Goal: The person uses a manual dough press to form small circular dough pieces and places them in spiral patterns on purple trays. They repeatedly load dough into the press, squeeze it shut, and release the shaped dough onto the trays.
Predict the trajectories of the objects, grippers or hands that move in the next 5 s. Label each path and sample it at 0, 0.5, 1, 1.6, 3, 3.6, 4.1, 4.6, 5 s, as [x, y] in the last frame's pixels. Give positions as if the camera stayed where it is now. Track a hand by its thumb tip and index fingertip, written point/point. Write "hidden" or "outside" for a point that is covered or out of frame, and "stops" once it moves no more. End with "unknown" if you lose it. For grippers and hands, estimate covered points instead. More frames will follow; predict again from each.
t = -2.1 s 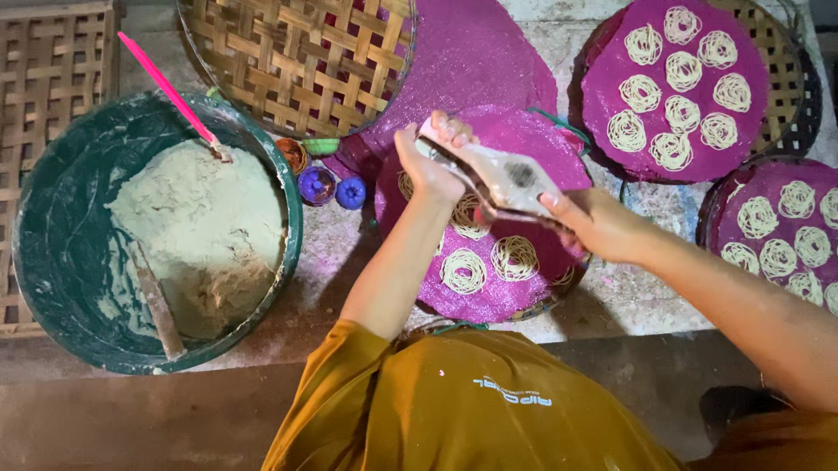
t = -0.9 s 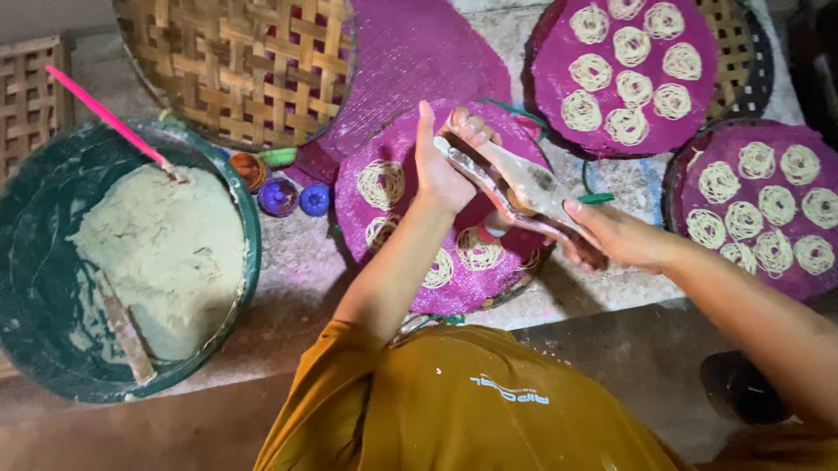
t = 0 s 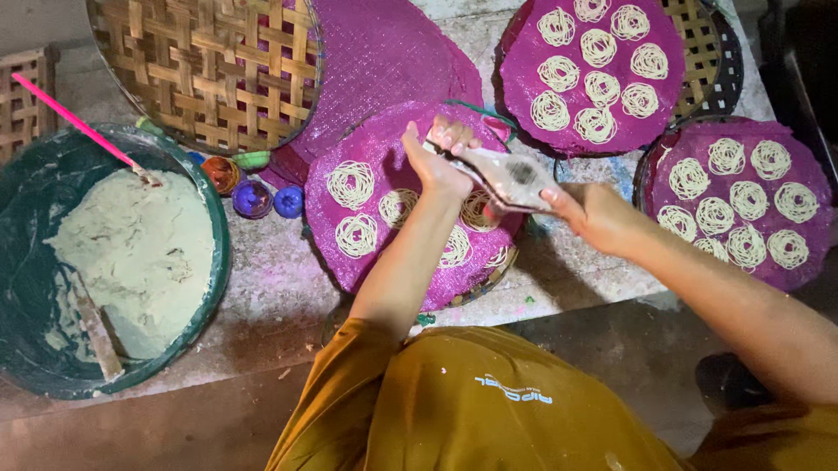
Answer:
wooden dough press: [511, 178] [548, 171] [583, 164] outside outside outside outside outside outside
flat dough knife: [93, 324] [93, 324] [93, 324] [93, 324] [84, 272] [99, 297] [126, 252] [126, 289] [126, 293]
left hand: [410, 119]/[436, 134] [478, 140]/[514, 163] [488, 234]/[495, 185] outside outside outside outside outside outside
right hand: [547, 192]/[551, 211] [588, 194]/[588, 208] [618, 199]/[617, 218] outside outside outside outside outside outside

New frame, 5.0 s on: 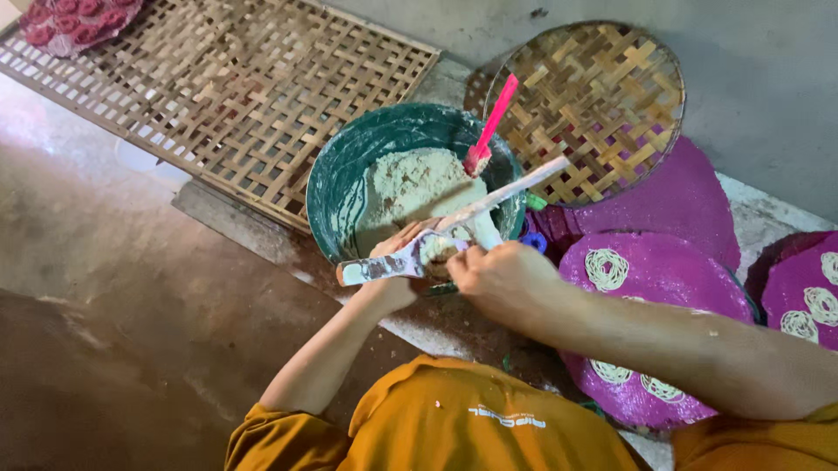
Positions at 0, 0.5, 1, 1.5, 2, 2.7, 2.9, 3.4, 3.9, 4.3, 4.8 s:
wooden dough press: [436, 242] [419, 223] [367, 171] [340, 156] [615, 291] outside outside outside outside outside outside
flat dough knife: [456, 259] [446, 245] [413, 241] [450, 238] [430, 209] stops
left hand: [435, 267]/[438, 217] [429, 233]/[416, 197] [378, 175]/[345, 135] [360, 171]/[319, 136] [533, 327]/[546, 288] [818, 438]/[823, 399] [701, 359]/[685, 307] [628, 311]/[629, 283] [789, 299]/[823, 301] [783, 316]/[809, 319] [764, 298]/[783, 307]
right hand: [474, 272]/[471, 262] [479, 254]/[474, 241] [450, 262]/[437, 227] [470, 245]/[454, 221] [757, 276]/[741, 170] outside/[830, 457] outside outside outside/[830, 463] outside outside

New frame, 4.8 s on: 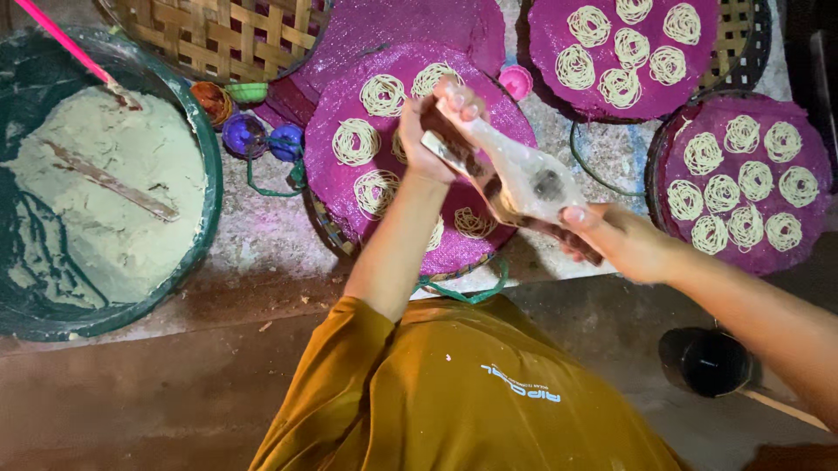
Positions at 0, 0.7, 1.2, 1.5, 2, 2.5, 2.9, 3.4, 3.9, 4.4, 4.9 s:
wooden dough press: [526, 183] [533, 185] [565, 159] [507, 152] [484, 108] [488, 97] [504, 102] [542, 169] [548, 161] [563, 150] [578, 140]
left hand: [421, 98]/[439, 99] [452, 116]/[482, 132] [464, 187]/[463, 150] [378, 49]/[431, 46] [374, 25]/[396, 39] [382, 12]/[407, 25] [444, 95]/[450, 88] [440, 67]/[483, 67] [449, 59]/[471, 94] [460, 52]/[481, 85] [507, 105]/[530, 131]
right hand: [572, 210]/[565, 249] [576, 212]/[560, 232] [605, 198]/[571, 212] [559, 171]/[534, 214] [524, 127]/[538, 173] [533, 118]/[542, 157] [544, 130]/[538, 156] [594, 182]/[569, 223] [589, 181]/[589, 216] [605, 172]/[601, 198] [619, 172]/[621, 197]

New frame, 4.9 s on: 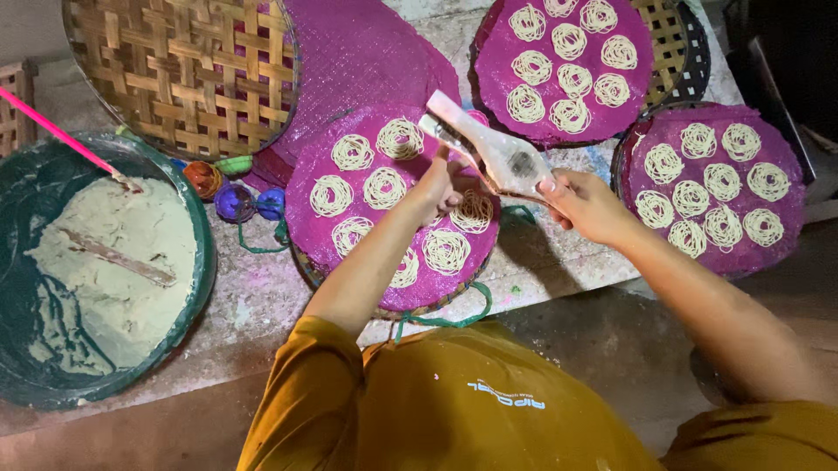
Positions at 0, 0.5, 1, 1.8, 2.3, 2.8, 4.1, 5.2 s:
wooden dough press: [505, 162] [500, 140] [429, 122] [446, 95] [507, 84] [564, 209] [518, 214] [518, 214]
purple-blue plastic cup: [234, 203] [234, 203] [234, 203] [234, 203] [234, 203] [234, 203] [207, 158] [363, 297]
red plastic cup: hidden hidden hidden hidden hidden hidden [182, 170] [271, 224]
left hand: [447, 141]/[476, 160] [425, 134]/[436, 121] [321, 53]/[351, 73] [351, 36]/[384, 37] [427, 109]/[418, 82] [286, 250]/[272, 233] [238, 290]/[233, 271] [249, 260]/[223, 229]
right hand: [545, 184]/[556, 207] [533, 158]/[531, 185] [456, 119]/[466, 133] [483, 100]/[491, 119] [535, 112]/[533, 136] [571, 246]/[594, 246] [138, 158]/[119, 150] [347, 287]/[339, 276]

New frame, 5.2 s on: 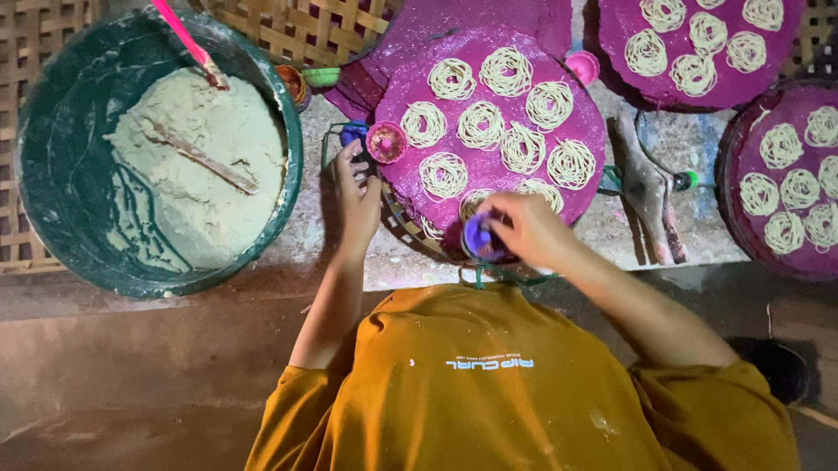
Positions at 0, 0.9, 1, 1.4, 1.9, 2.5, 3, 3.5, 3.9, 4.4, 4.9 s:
purple mesh tray with dough spirals: [700, 29] [700, 29] [700, 29] [713, 1] [651, 21] [493, 165] stops
purple-blue plastic cup: [483, 237] [605, 107] stops
pink plastic cup: [581, 67] [581, 67] [581, 67] [581, 67] [581, 67] [581, 67] [581, 67] [603, 7] [424, 30] [413, 50] [413, 50]
light green plastic cup: [322, 77] [322, 77] [322, 77] [322, 77] [322, 77] [322, 77] [322, 77] [333, 62] [344, 48] [434, 227] [437, 227]
left hand: [373, 180]/[355, 142] [354, 199]/[340, 168] [351, 204]/[336, 173] [363, 215]/[346, 184] [408, 167]/[408, 131] [393, 219]/[379, 187] [358, 194]/[347, 164] [349, 47]/[342, 25] [334, 39]/[332, 22] [407, 255]/[421, 234] [399, 254]/[420, 230]
right hand: [485, 223]/[477, 210] [658, 90]/[669, 78] [702, 94]/[710, 86] [771, 64]/[771, 46] [733, 155]/[745, 127] [587, 224]/[582, 194] [659, 84]/[654, 78] outside outside [522, 88]/[518, 66] [479, 127]/[470, 107]

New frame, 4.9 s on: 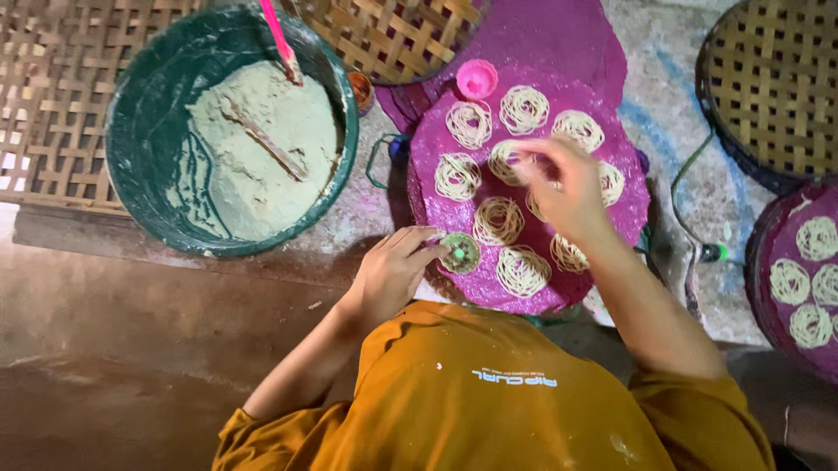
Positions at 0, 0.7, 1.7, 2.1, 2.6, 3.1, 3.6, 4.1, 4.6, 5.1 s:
purple mesh tray with dough spirals: [801, 281] [801, 281] [801, 281] [801, 281] outside [709, 184] [524, 181] [514, 195] stops
light green plastic cup: [458, 253] [442, 262] [442, 262] [442, 262] [442, 262] [442, 262] hidden hidden hidden hidden
orange plastic cup: [359, 89] hidden [648, 214] [648, 227] stops
green rope tray handle: [634, 249] [634, 249] [634, 249] [634, 249] [634, 249] [634, 249] [634, 249] [634, 249] [637, 247] [651, 254]
left hand: [420, 267]/[444, 249] [344, 257]/[352, 237] [382, 243]/[387, 224] [380, 235]/[382, 219] [396, 234]/[395, 219] [473, 190]/[481, 158] [395, 214]/[396, 175] [373, 228]/[371, 206] [378, 190]/[397, 178] [399, 149]/[419, 146]
right hand: [517, 166]/[513, 147] [298, 54]/[311, 32] [613, 228]/[664, 190] [760, 287]/[790, 284] outside [778, 340]/[782, 313] [619, 263]/[622, 243] [624, 289]/[631, 276] [667, 261]/[661, 254] [696, 254]/[718, 239]

